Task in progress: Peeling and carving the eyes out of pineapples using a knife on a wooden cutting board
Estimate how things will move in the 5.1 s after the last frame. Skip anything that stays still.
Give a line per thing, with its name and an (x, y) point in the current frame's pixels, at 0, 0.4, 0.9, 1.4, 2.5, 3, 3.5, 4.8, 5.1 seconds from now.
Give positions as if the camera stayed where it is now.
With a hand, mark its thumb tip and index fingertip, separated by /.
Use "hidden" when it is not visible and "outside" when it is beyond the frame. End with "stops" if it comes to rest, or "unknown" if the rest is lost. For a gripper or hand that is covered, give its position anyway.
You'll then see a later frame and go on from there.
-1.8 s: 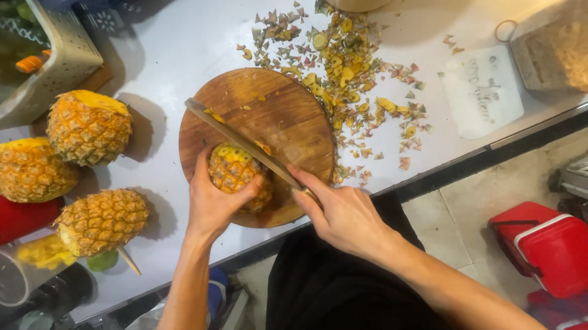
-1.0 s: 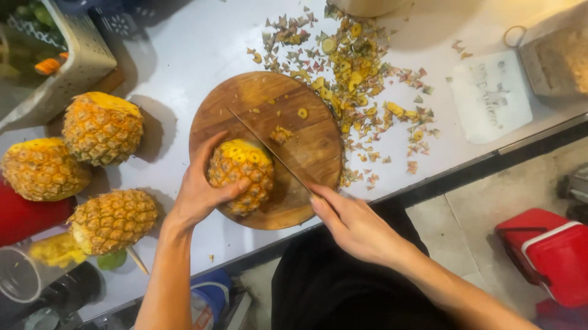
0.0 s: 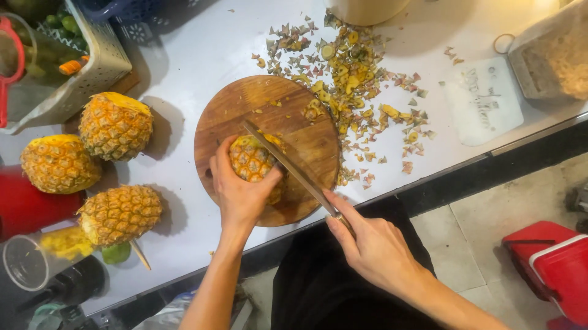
long kitchen knife: (298, 173) (289, 161) (315, 157) (302, 165) (292, 151) (304, 171) (289, 162) (285, 164) (308, 152)
pineapple with trimmed ends: (255, 163) (252, 167) (233, 170) (239, 162) (258, 163) (243, 166) (250, 160) (235, 164) (222, 166)
left hand: (276, 171)/(238, 139) (270, 165)/(231, 141) (229, 166)/(203, 163) (272, 178)/(216, 135) (272, 159)/(232, 141) (236, 158)/(213, 137) (275, 167)/(224, 133) (239, 168)/(206, 133) (248, 168)/(209, 136)
right hand: (329, 216)/(324, 187) (319, 202)/(313, 177) (340, 191)/(332, 176) (331, 204)/(325, 183) (323, 192)/(315, 169) (332, 199)/(321, 187) (324, 208)/(318, 180) (309, 190)/(301, 177) (333, 190)/(329, 172)

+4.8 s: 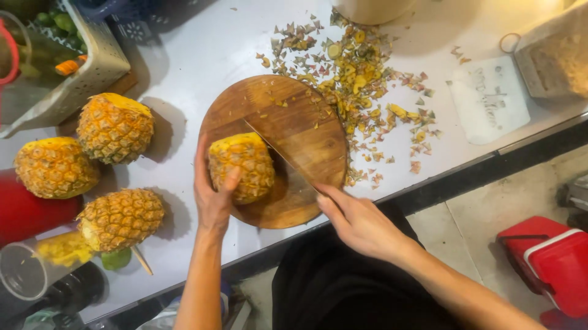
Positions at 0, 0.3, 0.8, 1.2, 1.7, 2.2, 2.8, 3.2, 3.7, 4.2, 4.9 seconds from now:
long kitchen knife: (292, 167) (316, 154) (297, 160) (288, 152) (304, 177) (295, 163) (313, 177) (309, 165) (318, 156) (305, 172) (278, 157)
pineapple with trimmed ends: (242, 167) (228, 169) (264, 164) (264, 170) (249, 172) (263, 169) (266, 169) (263, 169) (242, 165) (266, 171) (255, 172)
left hand: (246, 171)/(211, 136) (254, 171)/(213, 139) (286, 162)/(241, 141) (284, 167)/(240, 143) (256, 165)/(227, 137) (283, 169)/(241, 141) (279, 167)/(250, 140) (281, 173)/(247, 135) (228, 166)/(210, 125) (284, 171)/(246, 145) (272, 174)/(234, 145)
right hand: (319, 193)/(308, 179) (342, 192)/(336, 173) (331, 208)/(328, 177) (325, 197)/(318, 170) (336, 207)/(323, 191) (331, 207)/(324, 178) (344, 218)/(336, 186) (339, 210)/(329, 192) (340, 194)/(333, 181) (341, 218)/(334, 187) (324, 207)/(313, 184)

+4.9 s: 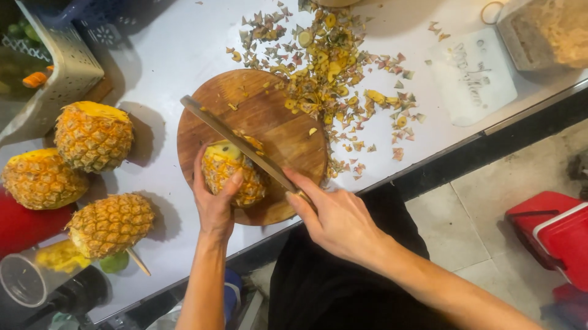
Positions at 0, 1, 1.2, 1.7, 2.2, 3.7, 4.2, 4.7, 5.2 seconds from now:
long kitchen knife: (252, 155) (308, 141) (279, 153) (304, 133) (280, 162) (276, 174) (261, 155) (312, 128) (338, 124)
pineapple with trimmed ends: (233, 171) (214, 159) (217, 165) (196, 188) (193, 201) (232, 176) (234, 176) (170, 152) (119, 39)
left hand: (249, 173)/(211, 145) (172, 165)/(171, 135) (238, 168)/(199, 135) (188, 214)/(160, 157) (186, 222)/(166, 168) (228, 178)/(204, 143) (226, 191)/(207, 151) (136, 162)/(154, 133) (143, 34)/(80, 30)
right hand: (301, 203)/(292, 179) (332, 176)/(325, 162) (311, 192)/(303, 174) (338, 184)/(332, 160) (311, 194)/(309, 166) (305, 205)/(293, 184) (288, 194)/(289, 181) (341, 166)/(334, 173) (363, 165)/(361, 180)

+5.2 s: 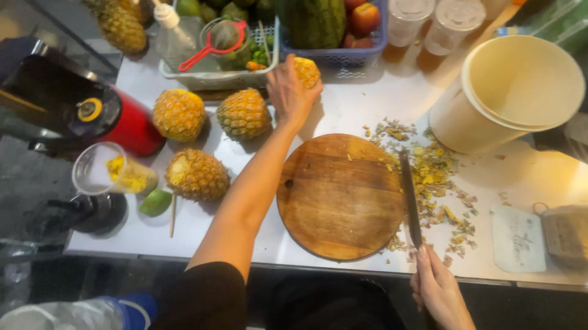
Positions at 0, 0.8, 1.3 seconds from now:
long kitchen knife: (412, 211) (387, 195) (383, 226)
pineapple with leaves removed: (198, 175) (195, 176) (334, 196)
left hand: (316, 82)/(290, 58) (220, 184)/(159, 174) (349, 228)/(331, 168)
right hand: (417, 250)/(405, 262) (406, 228)/(401, 251) (398, 258)/(393, 236)

